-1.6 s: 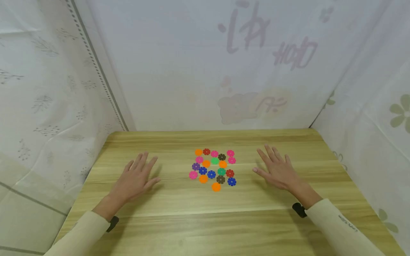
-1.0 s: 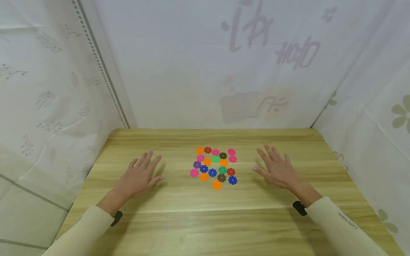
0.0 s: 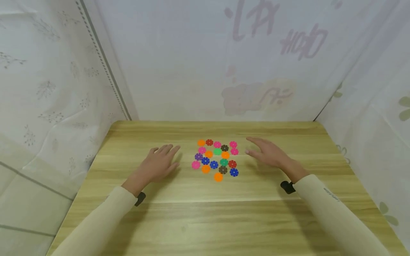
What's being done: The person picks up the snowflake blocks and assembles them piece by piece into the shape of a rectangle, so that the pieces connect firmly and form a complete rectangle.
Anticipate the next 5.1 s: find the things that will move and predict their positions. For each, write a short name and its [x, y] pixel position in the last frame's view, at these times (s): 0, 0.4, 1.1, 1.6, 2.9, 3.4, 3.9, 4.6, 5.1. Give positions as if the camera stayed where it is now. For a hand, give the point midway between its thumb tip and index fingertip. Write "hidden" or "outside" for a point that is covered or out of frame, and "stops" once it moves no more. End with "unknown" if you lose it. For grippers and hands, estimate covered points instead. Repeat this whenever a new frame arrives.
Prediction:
red snowflake block: [233, 164] [233, 164] [233, 164] [233, 164] [232, 164] [234, 164] [236, 159] [236, 155] [234, 153]
left hand: [174, 156] [178, 159] [190, 160] [189, 160] [192, 166] [191, 169] [191, 170] [193, 170] [196, 166]
right hand: [243, 145] [237, 151] [232, 158] [230, 162] [228, 165] [230, 166] [231, 163] [233, 158] [229, 154]

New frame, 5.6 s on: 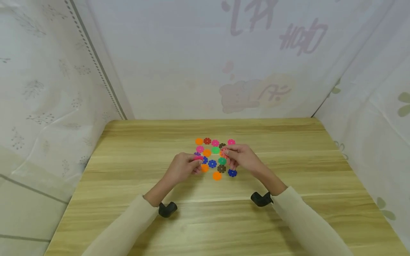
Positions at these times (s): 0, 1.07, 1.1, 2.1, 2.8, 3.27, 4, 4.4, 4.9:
pink snowflake block: [199, 158] [205, 160] [205, 160] [208, 159] [208, 156] [208, 154] [205, 150] [200, 148] [198, 149]
red snowflake block: [223, 152] [213, 158] [212, 158] [211, 158] [212, 155] [212, 154] [211, 150] [207, 150] [205, 151]
left hand: [197, 164] [203, 168] [204, 168] [201, 166] [203, 163] [204, 161] [204, 153] [199, 151] [197, 151]
right hand: [219, 152] [208, 158] [208, 158] [208, 160] [207, 157] [206, 155] [213, 148] [221, 154] [227, 163]

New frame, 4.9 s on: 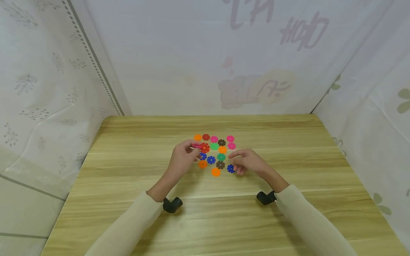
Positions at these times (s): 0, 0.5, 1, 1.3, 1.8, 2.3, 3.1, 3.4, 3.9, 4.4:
pink snowflake block: [197, 146] [195, 145] [196, 145] [195, 145] [195, 144] [196, 145] [196, 144] [199, 145] [202, 147] [205, 148]
blue snowflake block: [231, 169] [231, 169] [231, 168] [233, 167] [235, 161] [235, 161] [236, 153] [235, 150] [230, 146] [225, 144]
right hand: [226, 160] [227, 167] [227, 169] [229, 170] [230, 166] [231, 165] [232, 156] [231, 152] [226, 149] [222, 149]

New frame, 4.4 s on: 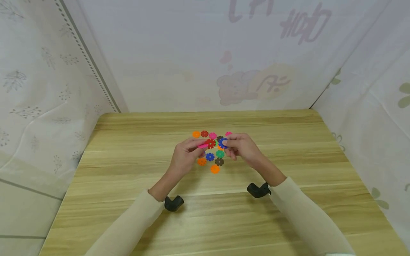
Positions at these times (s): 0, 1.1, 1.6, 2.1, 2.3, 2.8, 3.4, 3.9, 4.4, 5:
blue snowflake block: [224, 143] [222, 146] [222, 147] [224, 146] [224, 146] [222, 145] [215, 143] stops
right hand: [221, 147] [217, 147] [217, 147] [219, 145] [221, 146] [220, 147] [218, 144] [219, 148] [216, 157] [213, 161]

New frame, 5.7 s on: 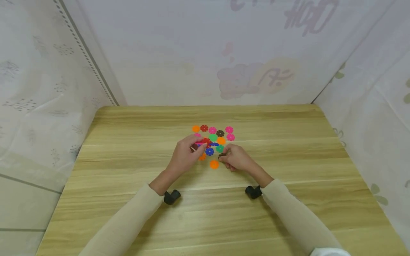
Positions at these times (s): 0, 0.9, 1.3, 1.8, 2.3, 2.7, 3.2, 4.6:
blue snowflake block: [214, 144] [206, 134] [208, 139] [208, 141] [210, 143] stops
brown snowflake block: [222, 156] [224, 142] [225, 139] [222, 139] [219, 140] stops
left hand: [202, 145] [196, 136] [196, 141] stops
right hand: [217, 158] [218, 145] [219, 141] [216, 141] [214, 142] [214, 143] [215, 145] [214, 147]

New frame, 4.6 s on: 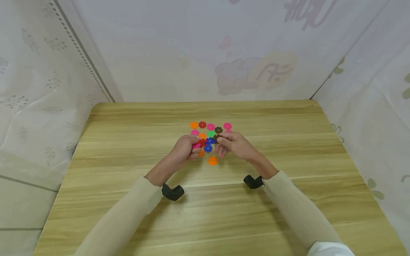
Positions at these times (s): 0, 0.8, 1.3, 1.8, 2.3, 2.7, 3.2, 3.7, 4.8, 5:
red snowflake block: [202, 143] [197, 140] stops
blue snowflake block: [210, 142] [205, 138] stops
brown snowflake block: [217, 138] [212, 135] [210, 134] [213, 135] [214, 136] [214, 136] [213, 136] [211, 135] stops
orange snowflake block: [218, 137] [218, 137] [218, 137] [218, 137] [218, 137] [220, 137] [222, 137] [223, 138] [222, 129] [221, 130]
right hand: [212, 144] [216, 139] [215, 142] [214, 141] [215, 138] [216, 137] [218, 138] [218, 139] [219, 132] [218, 133]

